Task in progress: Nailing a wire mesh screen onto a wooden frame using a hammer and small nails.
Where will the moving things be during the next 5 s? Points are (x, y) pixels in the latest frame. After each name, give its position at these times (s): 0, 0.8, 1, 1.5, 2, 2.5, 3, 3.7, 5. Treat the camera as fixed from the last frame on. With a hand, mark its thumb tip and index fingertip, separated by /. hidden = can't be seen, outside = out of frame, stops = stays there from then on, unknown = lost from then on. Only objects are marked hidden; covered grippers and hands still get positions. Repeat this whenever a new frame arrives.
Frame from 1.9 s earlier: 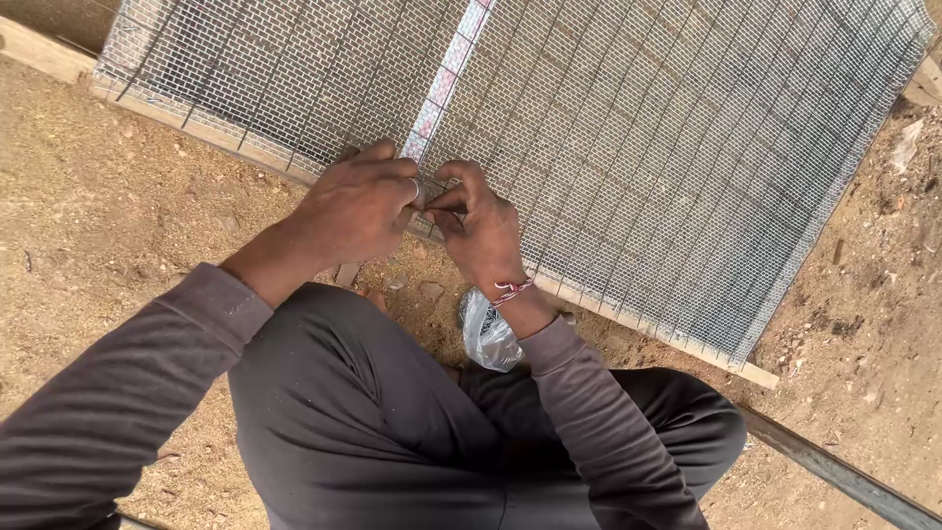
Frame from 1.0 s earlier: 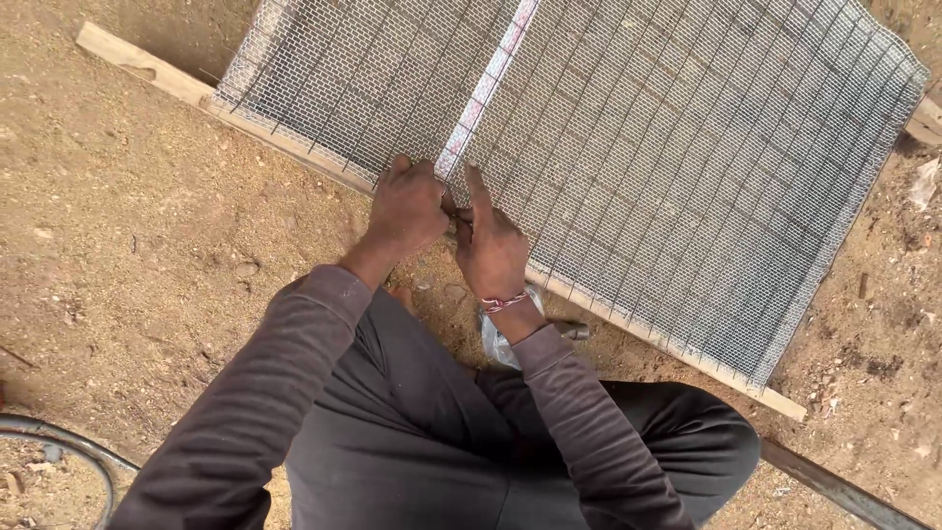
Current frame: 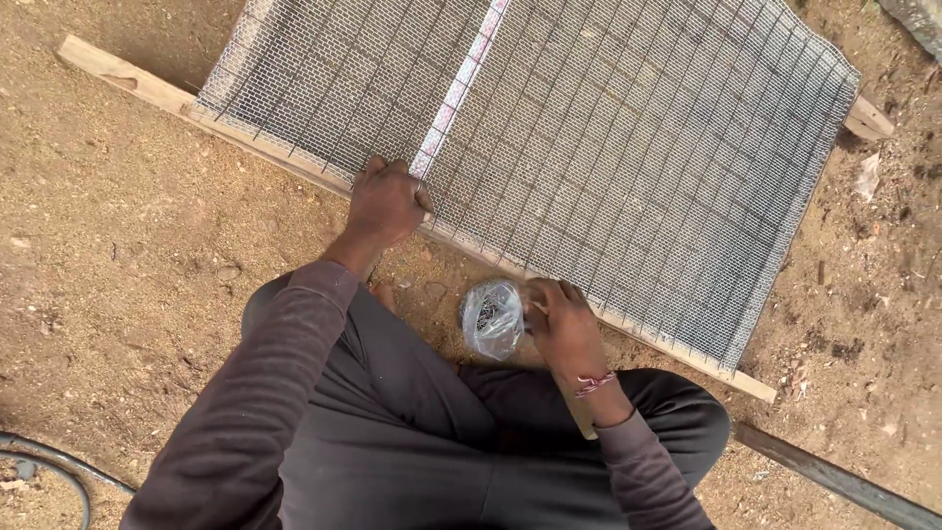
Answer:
ball-peen hammer with wooden handle: (568, 383) (568, 383) (568, 383) (568, 383) (568, 383) (568, 383) (568, 383) (473, 296) (436, 260)
right hand: (529, 303)/(530, 277) (442, 218)/(447, 215) (439, 218)/(442, 211) (432, 210)/(443, 209) (444, 221)/(434, 209) (455, 238)/(432, 210) (529, 374)/(549, 310) (479, 298)/(486, 254) (466, 266)/(477, 254)

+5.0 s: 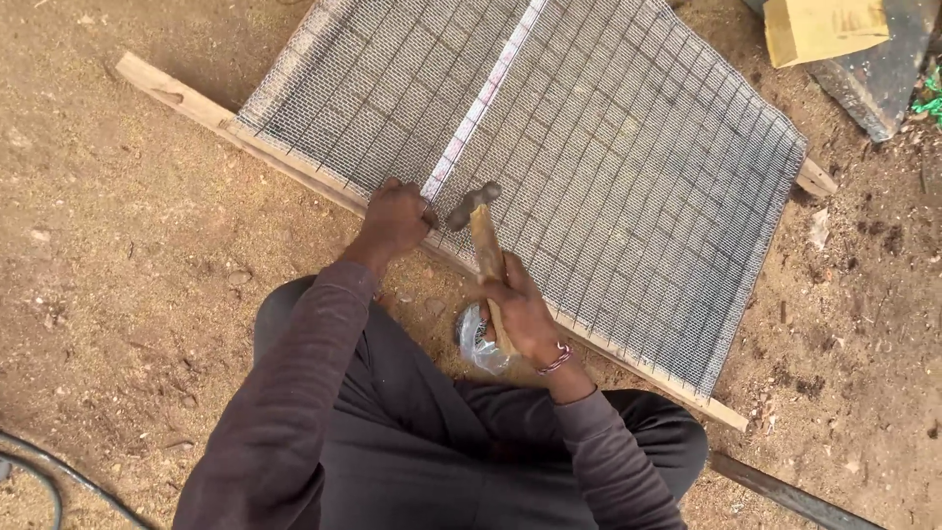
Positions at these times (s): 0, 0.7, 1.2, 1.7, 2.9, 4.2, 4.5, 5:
ball-peen hammer with wooden handle: (489, 262) (507, 229) (481, 258) (520, 237) (480, 256) (503, 246) (470, 285) (517, 250)
left hand: (429, 229)/(428, 229) (413, 220)/(419, 199) (409, 244)/(432, 203) (385, 242)/(391, 237) (395, 248)/(392, 246) (391, 249)/(391, 247) (386, 248)/(385, 246) (391, 246)/(395, 241)
right hand: (473, 287)/(482, 277) (507, 238)/(514, 211) (474, 269)/(474, 263) (526, 253)/(517, 237) (483, 278)/(491, 222) (511, 262)/(501, 225) (491, 293)/(470, 263) (517, 269)/(512, 224)

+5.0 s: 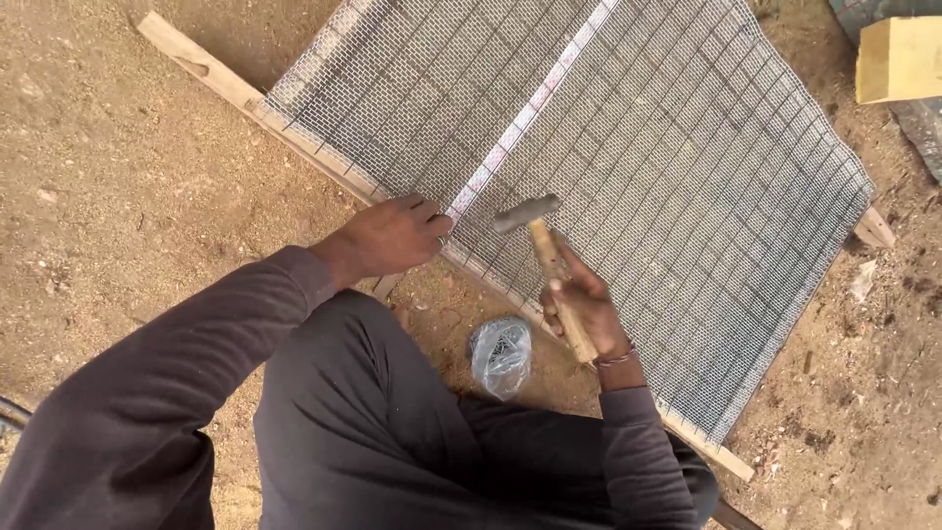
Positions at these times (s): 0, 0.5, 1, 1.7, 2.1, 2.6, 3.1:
ball-peen hammer with wooden handle: (555, 277) (532, 276) (570, 257) (546, 271) (495, 289) (533, 286) (500, 308)
right hand: (544, 288)/(543, 237) (554, 276)/(566, 223) (555, 281)/(559, 228) (541, 286)/(565, 228) (501, 308)/(494, 280) (507, 315)/(529, 271) (479, 335)/(503, 297)

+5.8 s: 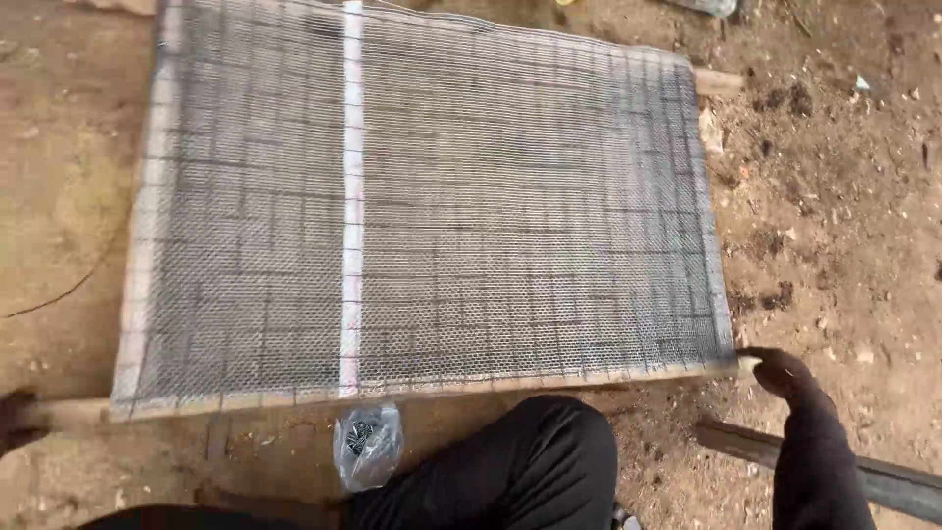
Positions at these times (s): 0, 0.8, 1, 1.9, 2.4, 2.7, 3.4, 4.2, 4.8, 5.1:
ball-peen hammer with wooden handle: hidden hidden hidden outside outside outside (633, 529) stops
wooden frame with wire mesh screen: (434, 206) (464, 250) stops
left hand: (39, 364)/(24, 375) (329, 501)/(334, 484) (366, 473)/(373, 461) (368, 474)/(369, 468) (381, 468)/(368, 456) (386, 457)/(373, 451) (346, 389)/(351, 383) (352, 379)/(351, 377) (348, 386)/(352, 377) (351, 387)/(346, 380)
right hand: (762, 374)/(734, 351) (642, 481)/(649, 475) (615, 506)/(632, 493) outside/(694, 509) (648, 520)/(652, 483) (639, 510)/(649, 475) (633, 496)/(647, 470) (631, 495)/(648, 464) (634, 489)/(650, 468) (616, 500)/(629, 450)

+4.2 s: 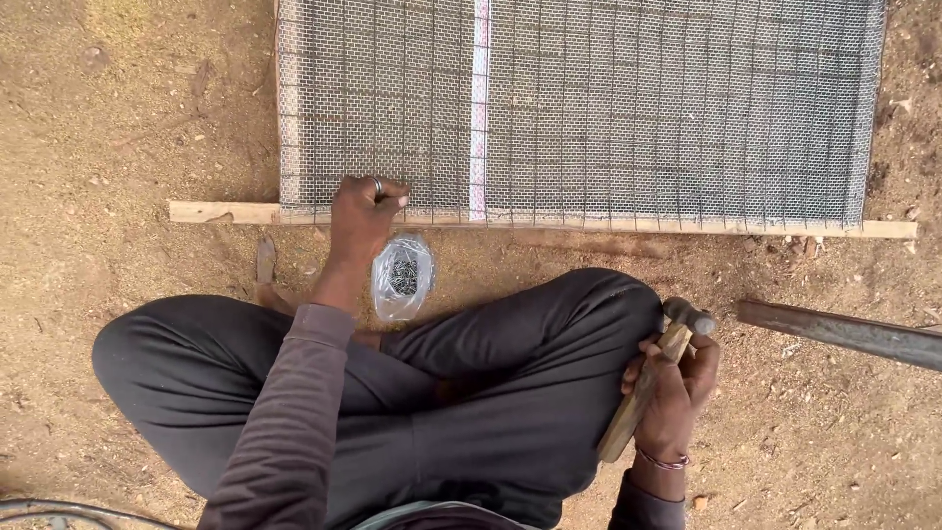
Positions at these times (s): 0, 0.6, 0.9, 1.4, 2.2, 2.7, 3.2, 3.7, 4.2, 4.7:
ball-peen hammer with wooden handle: (652, 378) (656, 375) (659, 372) (479, 292) (442, 249) (461, 245) (465, 255) (466, 239) (465, 239) (481, 232)
left hand: (404, 197)/(404, 194) (399, 203)/(404, 195) (402, 204)/(399, 195) (407, 204)/(402, 191) (406, 206)/(398, 192) (408, 206)/(398, 194) (394, 206)/(390, 161) (393, 218)/(392, 200) stops
right hand: (656, 351)/(682, 328) (662, 346)/(684, 331) (646, 348)/(672, 309) (470, 332)/(469, 299) (440, 281)/(444, 254) (450, 283)/(451, 249) (459, 285)/(461, 265) (457, 274)/(455, 243) (450, 271)/(454, 243) (458, 281)/(459, 243)

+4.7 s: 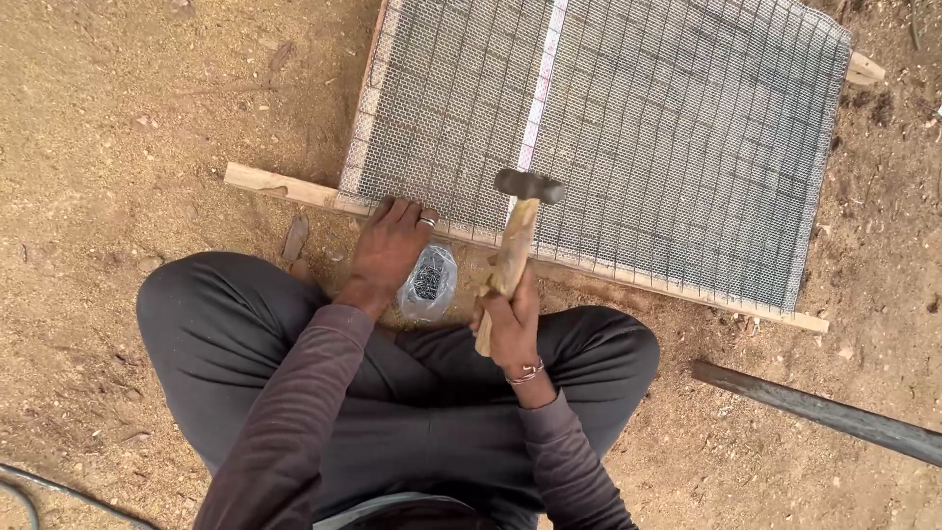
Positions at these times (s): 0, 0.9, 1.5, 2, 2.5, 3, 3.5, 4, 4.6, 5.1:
ball-peen hammer with wooden handle: (511, 256) (526, 215) (515, 244) (525, 265) (539, 285) (559, 287) stops
left hand: (418, 233)/(428, 215) (417, 232)/(428, 214) (413, 227)/(425, 208) (415, 235)/(424, 217) (430, 272)/(440, 254) (421, 294)/(430, 280) (427, 289)/(433, 272) (431, 258)/(438, 248) (377, 190)/(381, 181) (370, 192)/(371, 190)
right hand: (483, 296)/(488, 262) (504, 242)/(490, 226) (504, 257)/(490, 242) (484, 303)/(494, 279) (519, 310)/(516, 294) (539, 304)/(536, 292) stops

